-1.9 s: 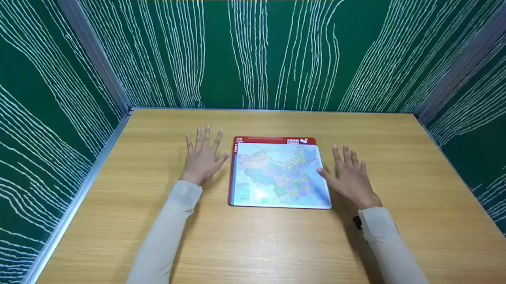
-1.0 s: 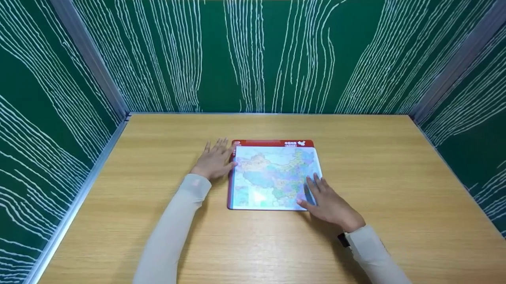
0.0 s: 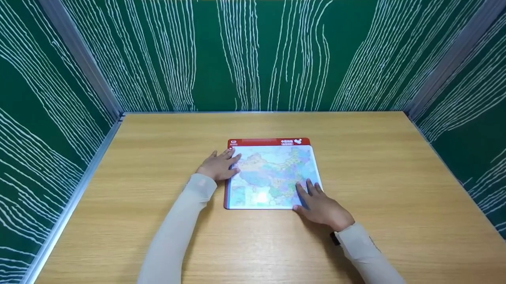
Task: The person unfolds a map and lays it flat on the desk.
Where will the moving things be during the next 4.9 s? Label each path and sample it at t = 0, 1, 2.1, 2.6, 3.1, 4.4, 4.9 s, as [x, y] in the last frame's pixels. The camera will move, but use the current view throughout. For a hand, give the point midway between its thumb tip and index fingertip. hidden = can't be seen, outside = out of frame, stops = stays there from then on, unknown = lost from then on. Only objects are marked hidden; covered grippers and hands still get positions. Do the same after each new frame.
right hand: [305, 194] [305, 195] [309, 191] [310, 190] [312, 188] [314, 183] [315, 182]

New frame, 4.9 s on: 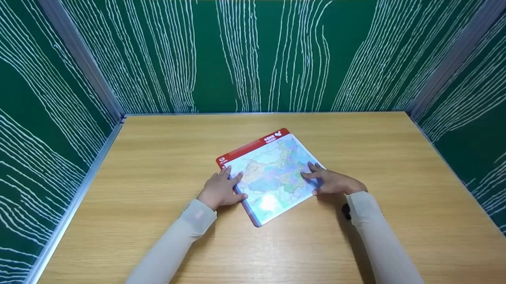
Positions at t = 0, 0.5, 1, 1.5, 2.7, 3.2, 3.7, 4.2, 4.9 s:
left hand: [255, 184] [254, 185] [256, 185] [251, 170] [256, 162] [255, 165] [254, 169] [254, 172] unknown
right hand: [316, 183] [315, 183] [317, 182] [314, 167] [291, 191] [291, 191] [291, 191] [293, 190] [297, 191]

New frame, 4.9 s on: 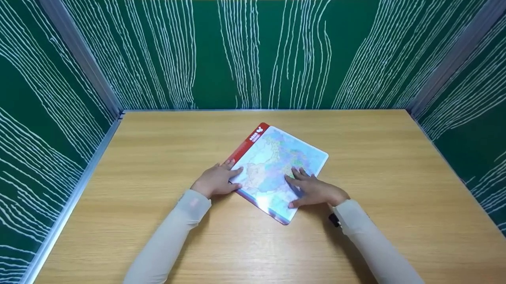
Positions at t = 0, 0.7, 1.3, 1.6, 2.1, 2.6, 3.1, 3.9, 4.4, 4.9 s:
right hand: [297, 189] [300, 185] [300, 183] [299, 183] [303, 168] [299, 176] [293, 191] [292, 193] [294, 190] [295, 187]

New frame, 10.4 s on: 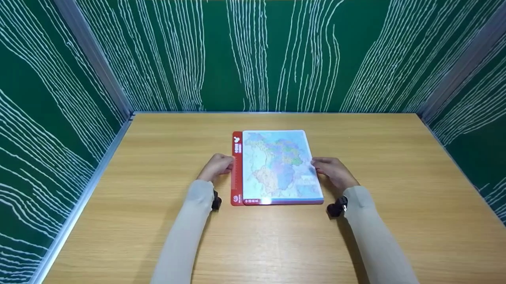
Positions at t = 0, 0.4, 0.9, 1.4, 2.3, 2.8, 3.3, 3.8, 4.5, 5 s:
left hand: [245, 160] [246, 160] [244, 158] [245, 157] [244, 161] [244, 164] [243, 164] [243, 164] [242, 164] [236, 165]

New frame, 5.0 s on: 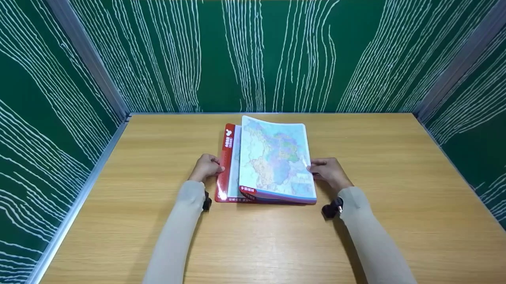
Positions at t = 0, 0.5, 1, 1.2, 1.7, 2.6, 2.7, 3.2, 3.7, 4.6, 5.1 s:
left hand: [233, 166] [229, 166] [226, 166] [225, 167] [224, 166] [222, 167] [222, 167] [221, 167] [218, 166] [211, 166] [206, 167]
right hand: [318, 163] [320, 163] [323, 163] [324, 163] [327, 164] [332, 165] [333, 165] [334, 165] [337, 166] [341, 165] [344, 166]

